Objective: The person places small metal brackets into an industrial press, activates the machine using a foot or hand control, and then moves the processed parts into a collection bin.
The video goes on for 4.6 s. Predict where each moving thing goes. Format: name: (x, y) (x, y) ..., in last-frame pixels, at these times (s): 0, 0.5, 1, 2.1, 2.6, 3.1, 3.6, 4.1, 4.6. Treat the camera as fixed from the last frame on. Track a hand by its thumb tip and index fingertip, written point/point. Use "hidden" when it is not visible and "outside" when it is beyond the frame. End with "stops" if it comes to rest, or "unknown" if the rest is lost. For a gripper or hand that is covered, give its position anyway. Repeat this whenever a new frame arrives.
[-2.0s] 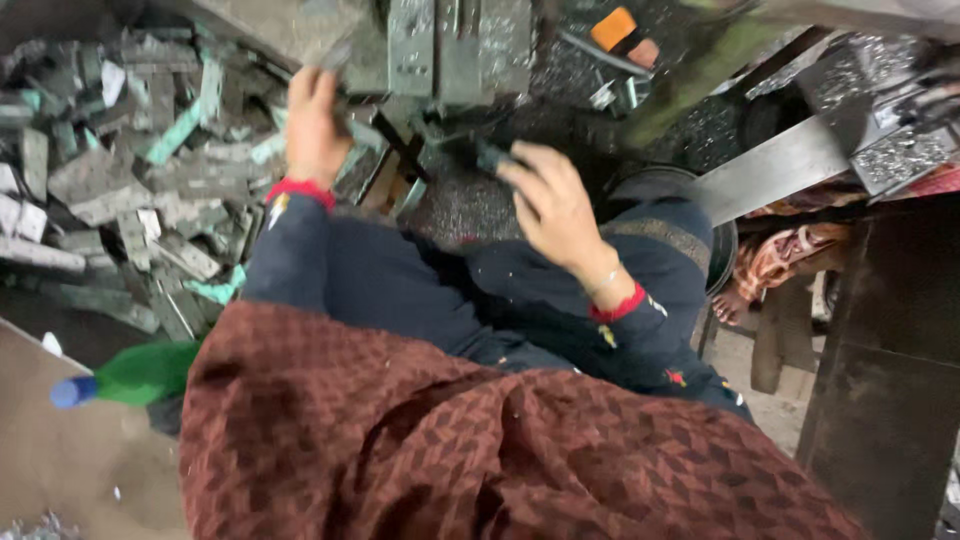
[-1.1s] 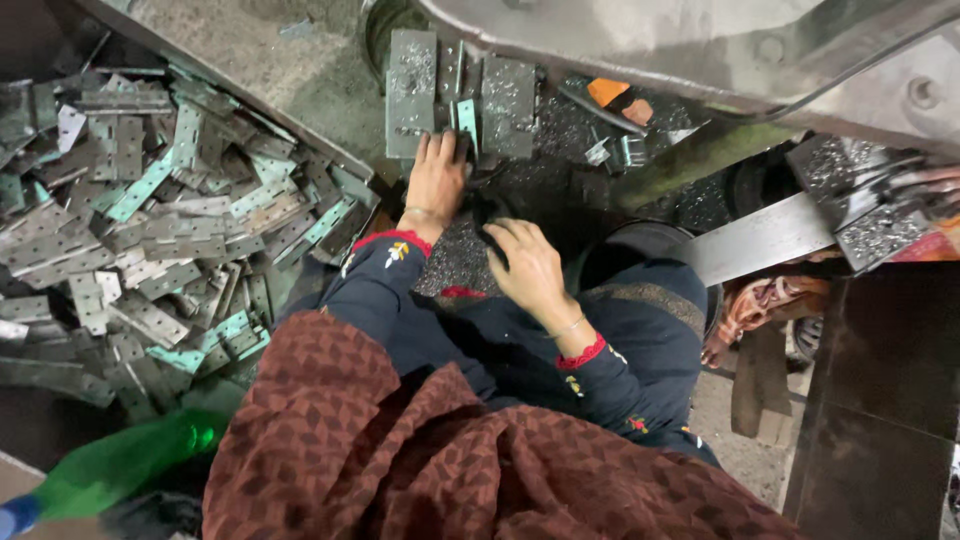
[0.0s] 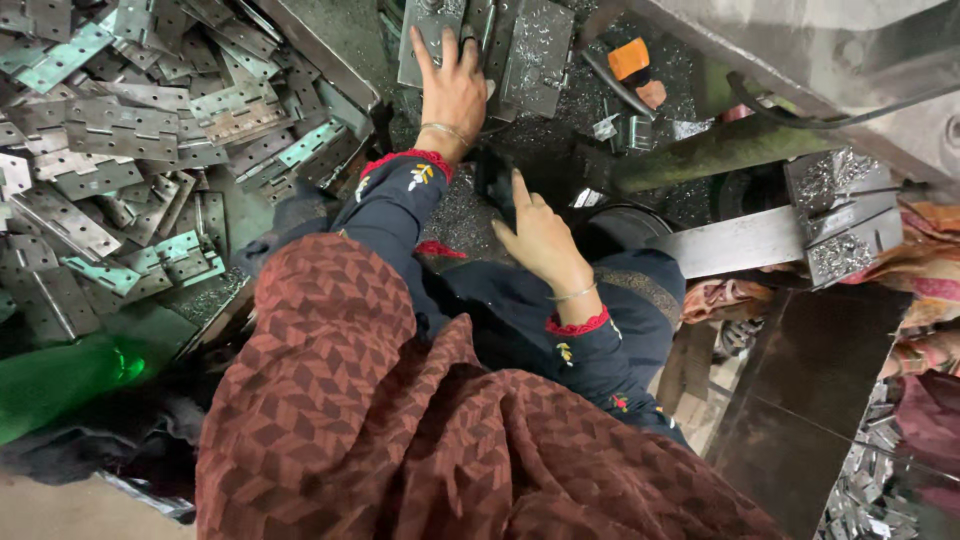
black machine lever handle: (497, 181) (501, 203) (494, 214) (495, 215) (490, 230) (495, 199) (497, 197) stops
steel hinge with teal face: (480, 37) (489, 11) (482, 6) (487, 11) (490, 11) (489, 44) (486, 84) (487, 79) (482, 96)
left hand: (484, 82)/(470, 69) (482, 81)/(469, 69) (477, 66)/(469, 51) (474, 70)/(468, 55) (486, 57)/(475, 37) (481, 96)/(471, 82) (471, 126)/(466, 114) (476, 121)/(470, 108) (474, 113)/(474, 100)
right hand: (496, 230)/(520, 171) (500, 236)/(520, 189) (495, 246)/(513, 193) (498, 247)/(512, 196) (489, 257)/(508, 212) (499, 227)/(514, 183) (501, 225)/(516, 183) (501, 224)/(518, 182) (503, 204)/(524, 169)

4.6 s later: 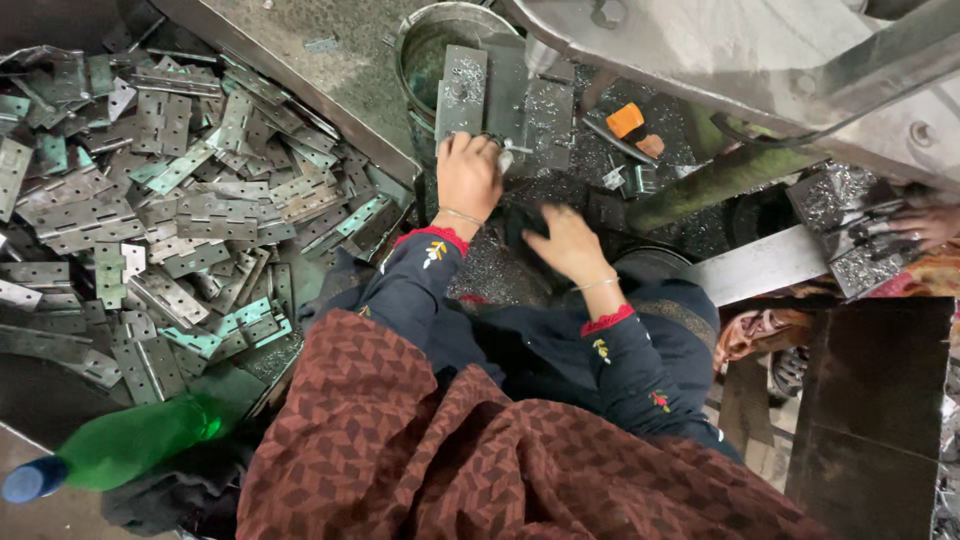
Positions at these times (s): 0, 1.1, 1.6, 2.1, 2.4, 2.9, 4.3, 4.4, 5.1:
black machine lever handle: (525, 228) (518, 210) (519, 244) (518, 254) (517, 237) (515, 230) (515, 244) stops
steel hinge with teal face: (502, 148) (503, 132) (501, 130) (497, 129) (506, 129) (499, 121) (498, 111) (497, 109) (498, 103)
right hand: (527, 238)/(543, 207) (526, 218)/(522, 192) (527, 278)/(535, 228) (525, 282)/(536, 237) (531, 267)/(538, 224) (528, 262)/(536, 223) (525, 278)/(532, 236) stops

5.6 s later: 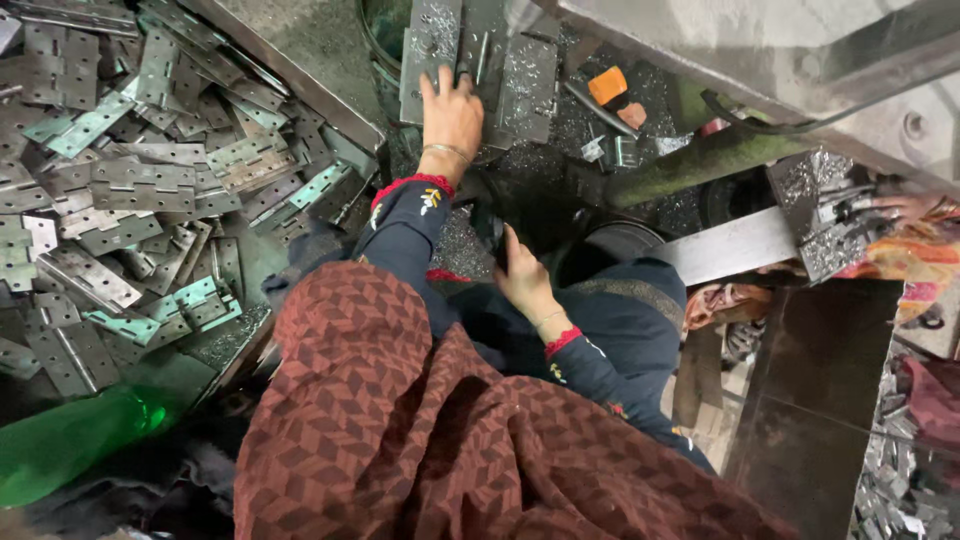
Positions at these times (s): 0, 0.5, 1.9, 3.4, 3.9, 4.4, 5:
black machine lever handle: (494, 237) (490, 235) (493, 214) (498, 201) (501, 195) (497, 192) (520, 191)
steel hinge with teal face: (482, 63) (486, 41) hidden hidden hidden hidden hidden
steel hinge with teal leaf: (309, 191) (309, 191) (309, 191) (338, 148) (342, 154) (375, 127) (603, 117)
left hand: (475, 109)/(469, 103) (475, 87)/(469, 82) unknown
right hand: (497, 268)/(511, 220) (495, 270)/(510, 223) (499, 230)/(509, 200) (501, 224)/(513, 202) (503, 215)/(518, 200) (499, 216)/(511, 201) (517, 214)/(520, 202)

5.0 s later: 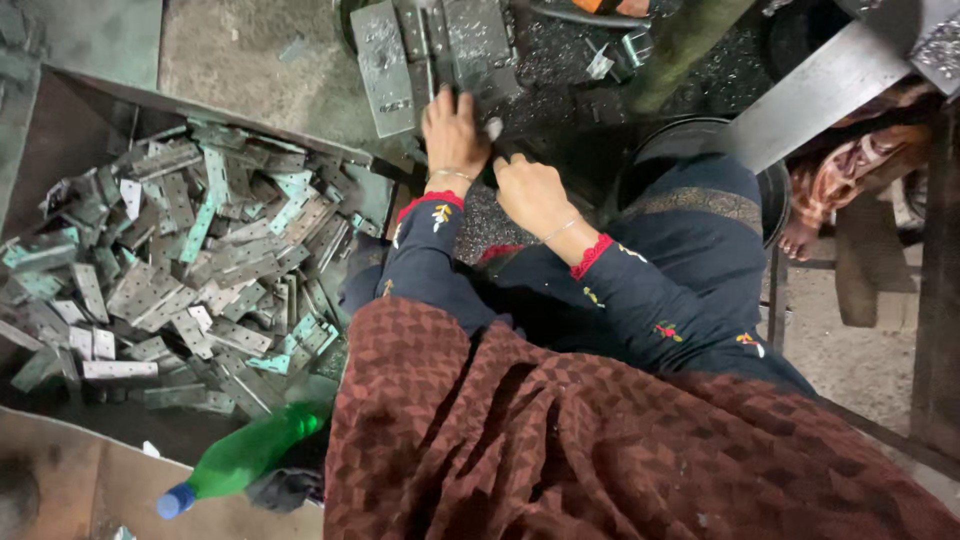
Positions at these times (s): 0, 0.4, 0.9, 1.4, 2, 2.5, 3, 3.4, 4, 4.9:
black machine lever handle: (499, 162) (491, 168) (493, 203) (486, 204) (489, 204) (485, 198) (478, 194) (494, 214) (468, 189) (480, 186)
steel hinge with teal leaf: (435, 83) (425, 71) (388, 70) (384, 70) (375, 78) (372, 73) (375, 86) (379, 97) (384, 113) (386, 69)
left hand: (486, 123)/(458, 92) (457, 123)/(439, 111) (439, 111)/(431, 103) (437, 96)/(432, 88) (432, 97)/(425, 91) (423, 82)/(418, 73) (420, 71)/(419, 63) (424, 71)/(418, 58) (440, 143)/(435, 139) (395, 98)/(386, 91)
right hand: (506, 185)/(505, 172) (505, 194)/(505, 165) (516, 236)/(508, 185) (510, 229)/(499, 181) (513, 231)/(501, 181) (512, 222)/(499, 174) (504, 215)/(493, 170) (511, 233)/(501, 180) (488, 210)/(489, 169) (459, 92)/(469, 62)

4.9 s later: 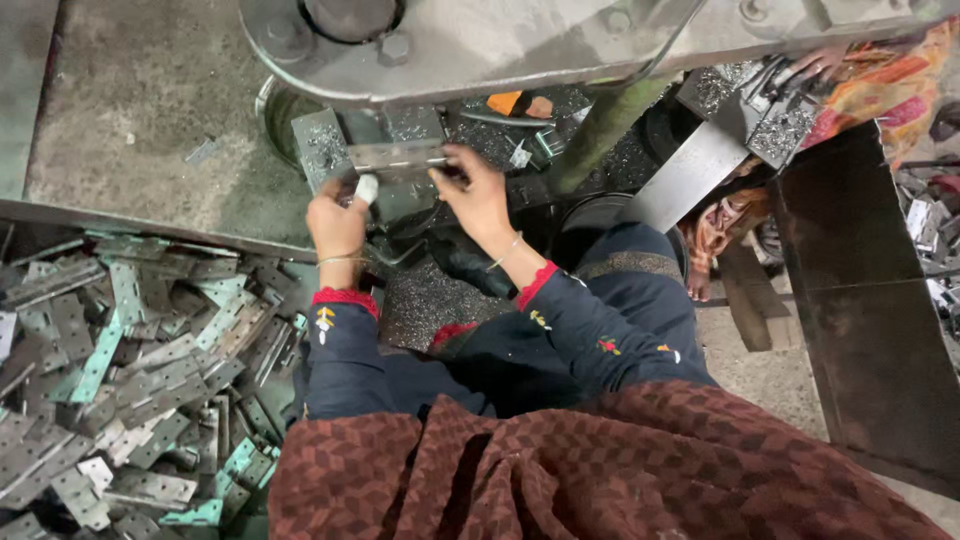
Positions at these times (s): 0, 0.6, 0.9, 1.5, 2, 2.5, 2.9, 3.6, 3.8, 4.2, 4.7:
black machine lever handle: (458, 258) (430, 250) (449, 277) (448, 272) (458, 276) (472, 255) (456, 247) (447, 278) (451, 277) (447, 276) (433, 272)
steel hinge with teal leaf: (399, 158) (378, 179) (373, 164) (380, 171) (378, 158) (377, 144) (379, 152) (370, 146) (372, 145) (375, 140) hidden
left hand: (370, 186)/(357, 180) (402, 212)/(388, 209) (394, 200)/(379, 196) (397, 208)/(389, 204) (391, 199)/(386, 202) (389, 180)/(378, 180) (387, 183)/(379, 175) (377, 179)/(370, 171) (380, 175)/(370, 168) (378, 171)/(371, 157) (355, 194)/(345, 187)
right hand: (434, 178)/(440, 153) (443, 271)/(433, 241) (476, 302)/(456, 256) (481, 301)/(465, 257) (485, 299)/(469, 255) (491, 293)/(482, 249) (470, 285)/(464, 253) (472, 309)/(460, 264) (477, 311)/(462, 262) (475, 309)/(461, 264) (454, 295)/(446, 254)

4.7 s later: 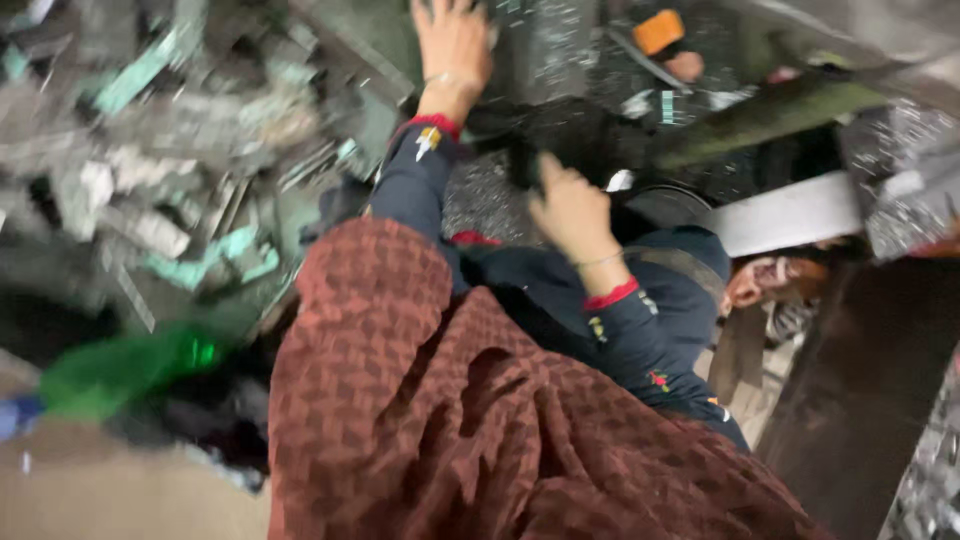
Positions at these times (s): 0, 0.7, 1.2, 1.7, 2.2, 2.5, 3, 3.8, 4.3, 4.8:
black machine lever handle: (526, 165) (518, 154) (540, 148) (539, 150) (541, 147) (541, 149) (532, 185) (525, 159) (528, 174) (528, 169)
brownish steel hinge: hidden hidden (281, 17) (502, 44) (547, 45) (525, 24) (520, 13) (516, 1) outside outside
left hand: (485, 36)/(477, 22) (285, 87)/(280, 78) (280, 14)/outside (531, 96)/(539, 56) (537, 106)/(548, 55) (521, 104)/(523, 67) (517, 72)/(503, 48) (512, 48)/(503, 40) (505, 43)/(502, 26) (506, 38)/(501, 22)
right hand: (534, 200)/(549, 153) (526, 176)/(542, 147) (541, 172)/(557, 149) (542, 173)/(556, 149) (545, 174)/(560, 147) (544, 173)/(558, 147) (534, 221)/(549, 172) (527, 196)/(546, 146) (530, 210)/(547, 158) (532, 204)/(546, 154)

